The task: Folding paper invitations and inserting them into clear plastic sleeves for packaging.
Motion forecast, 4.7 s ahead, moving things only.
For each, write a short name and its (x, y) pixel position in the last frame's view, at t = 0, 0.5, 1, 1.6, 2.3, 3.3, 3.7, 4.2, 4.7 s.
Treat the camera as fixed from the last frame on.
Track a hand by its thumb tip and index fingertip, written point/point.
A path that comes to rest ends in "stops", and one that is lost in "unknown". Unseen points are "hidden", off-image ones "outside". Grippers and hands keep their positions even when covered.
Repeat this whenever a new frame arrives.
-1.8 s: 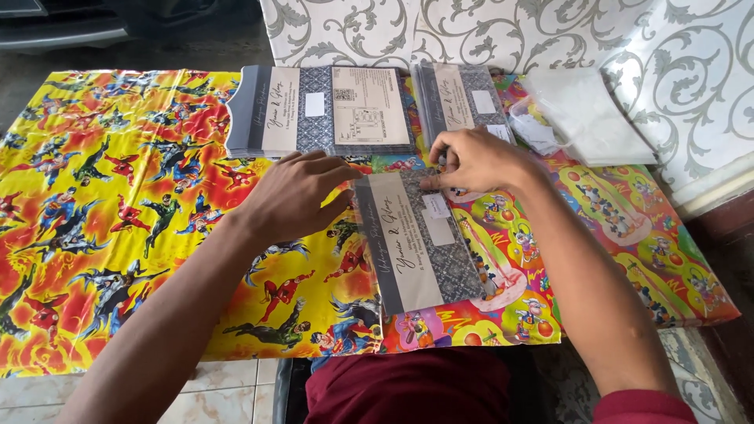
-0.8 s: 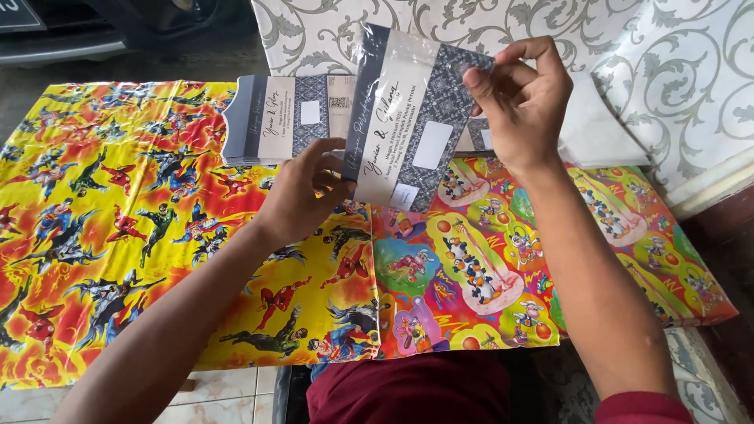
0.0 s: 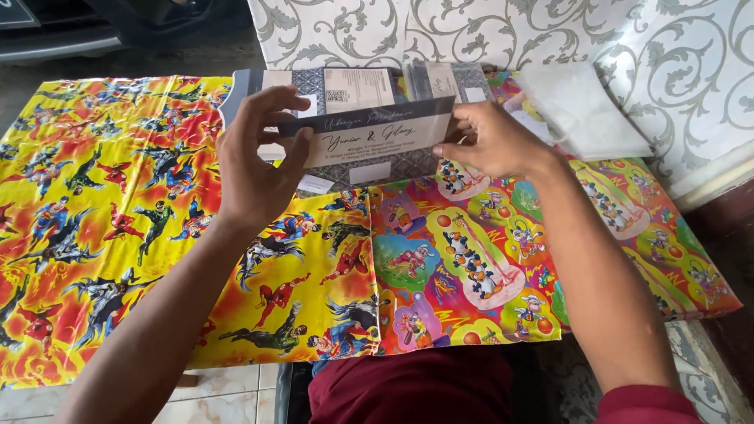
invitation in clear plastic sleeve: (372, 146) (379, 131) (379, 135) (389, 126) (392, 125) (410, 74) (385, 107) (394, 103) (358, 110)
left hand: (303, 132)/(298, 92) (296, 123)/(267, 78) (314, 140)/(302, 106) (301, 120)/(279, 91) (321, 154)/(302, 105) (322, 145)/(315, 122) (329, 158)/(328, 136) (313, 128)/(311, 115) (315, 140)/(320, 132)
right hand: (441, 154)/(425, 129) (444, 139)/(437, 119) (437, 145)/(430, 122) (447, 142)/(438, 122) (442, 151)/(440, 137) (435, 94)/(450, 102) (416, 121)/(431, 130) (421, 127)/(429, 126) (413, 140)/(410, 132)

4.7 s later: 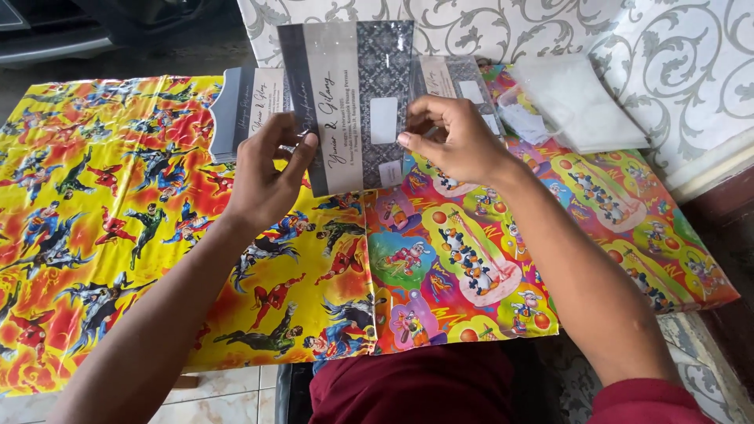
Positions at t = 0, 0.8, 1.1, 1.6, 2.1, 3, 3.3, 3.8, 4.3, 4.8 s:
invitation in clear plastic sleeve: (351, 106) (363, 95) (328, 99) (340, 75) (333, 75) (352, 50) (429, 37) (448, 86) stops
left hand: (308, 138)/(313, 130) (313, 137)/(317, 118) (317, 145)/(312, 118) (329, 158)/(303, 95) (325, 157)/(292, 91) (324, 150)/(309, 101) (313, 146)/(299, 107) (308, 149)/(305, 111) (303, 149)/(304, 114) (301, 156)/(306, 119)
right hand: (407, 136)/(405, 128) (399, 152)/(400, 136) (393, 143)/(392, 131) (405, 148)/(394, 114) (383, 171)/(388, 92) (407, 146)/(402, 77) (466, 118)/(476, 45) (488, 136)/(484, 99) (485, 142)/(485, 114) (473, 141)/(472, 113)

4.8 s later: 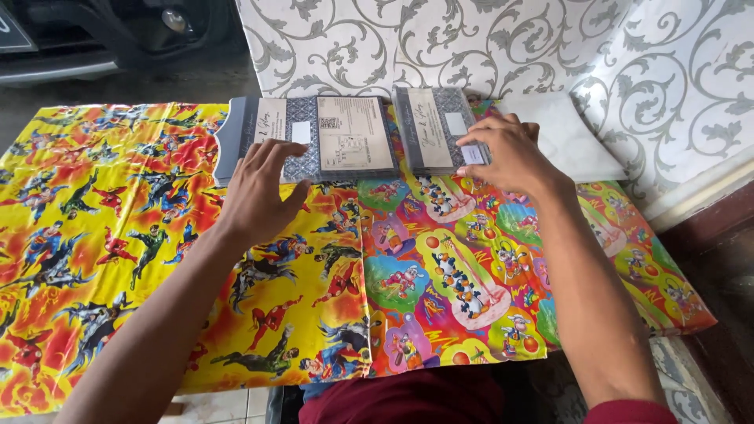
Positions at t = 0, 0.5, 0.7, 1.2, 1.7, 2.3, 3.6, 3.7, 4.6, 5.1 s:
invitation in clear plastic sleeve: (441, 128) (436, 128) (434, 127) (487, 96) stops
navy and cream paper invitation: (307, 134) (307, 134) (307, 134) (307, 134) (307, 134) (307, 134) (430, 119) (437, 116) (382, 154) (379, 172)
left hand: (301, 183)/(306, 148) (294, 192)/(297, 149) (291, 192)/(298, 151) (314, 214)/(317, 172) (321, 250)/(315, 203) (281, 189)/(271, 144) (265, 173)/(247, 108) (285, 176)/(261, 111) (311, 172)/(319, 143) (312, 191)/(311, 181)
right hand: (462, 171)/(461, 146) (460, 172)/(457, 146) (455, 174)/(455, 148) (427, 182)/(429, 153) (435, 210)/(418, 156) (389, 187)/(381, 158) (488, 87)/(483, 66) (495, 89)/(480, 69) (437, 171)/(438, 155) (443, 173)/(444, 151)

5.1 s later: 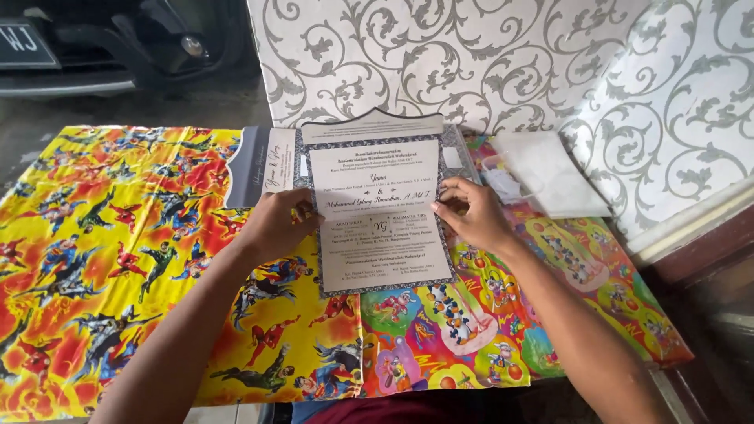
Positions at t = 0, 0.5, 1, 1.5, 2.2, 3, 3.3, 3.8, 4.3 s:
navy and cream paper invitation: (378, 205) (378, 205) (385, 202) (384, 201) (386, 189) (378, 228) stops
left hand: (317, 220)/(316, 210) (313, 220)/(305, 208) (313, 217)/(309, 208) (314, 215)/(307, 202) (282, 165)/(306, 172) (334, 226)/(320, 199) (335, 232)/(319, 186) (338, 246)/(325, 190) (341, 247)/(326, 192)
right hand: (437, 207)/(438, 187) (432, 211)/(432, 199) (442, 200)/(447, 182) (442, 221)/(429, 190) (438, 211)/(442, 197) (393, 241)/(414, 236) (331, 280)/(366, 267) (321, 278)/(362, 273) (328, 278)/(364, 272)

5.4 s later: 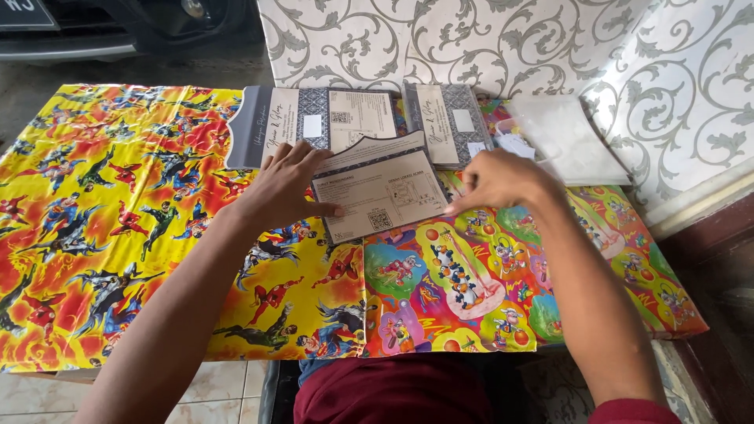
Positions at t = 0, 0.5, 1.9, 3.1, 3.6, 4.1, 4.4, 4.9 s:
right hand: (454, 213)/(476, 207) (410, 204)/(431, 204) (342, 247)/(370, 242) (457, 217)/(479, 214) (397, 217)/(431, 223) (337, 247)/(382, 243) (332, 249)/(379, 247) (338, 245)/(382, 245)

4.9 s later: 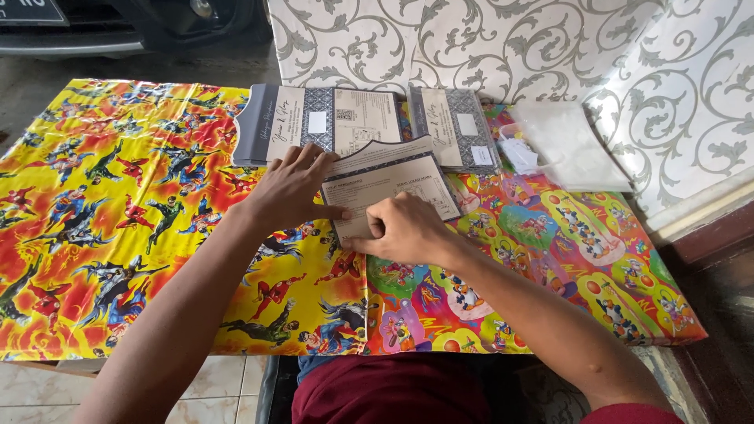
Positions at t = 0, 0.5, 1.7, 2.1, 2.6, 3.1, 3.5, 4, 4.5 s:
left hand: (351, 214)/(336, 160) (354, 218)/(335, 160) (354, 216)/(334, 164) (347, 221)/(334, 177) stops
right hand: (340, 242)/(383, 243) (362, 241)/(408, 236) (457, 220)/(479, 204) (460, 219)/(476, 206) (351, 248)/(386, 244) (331, 245)/(365, 244) (336, 241)/(374, 238) (425, 225)/(450, 214) (465, 212)/(482, 197)

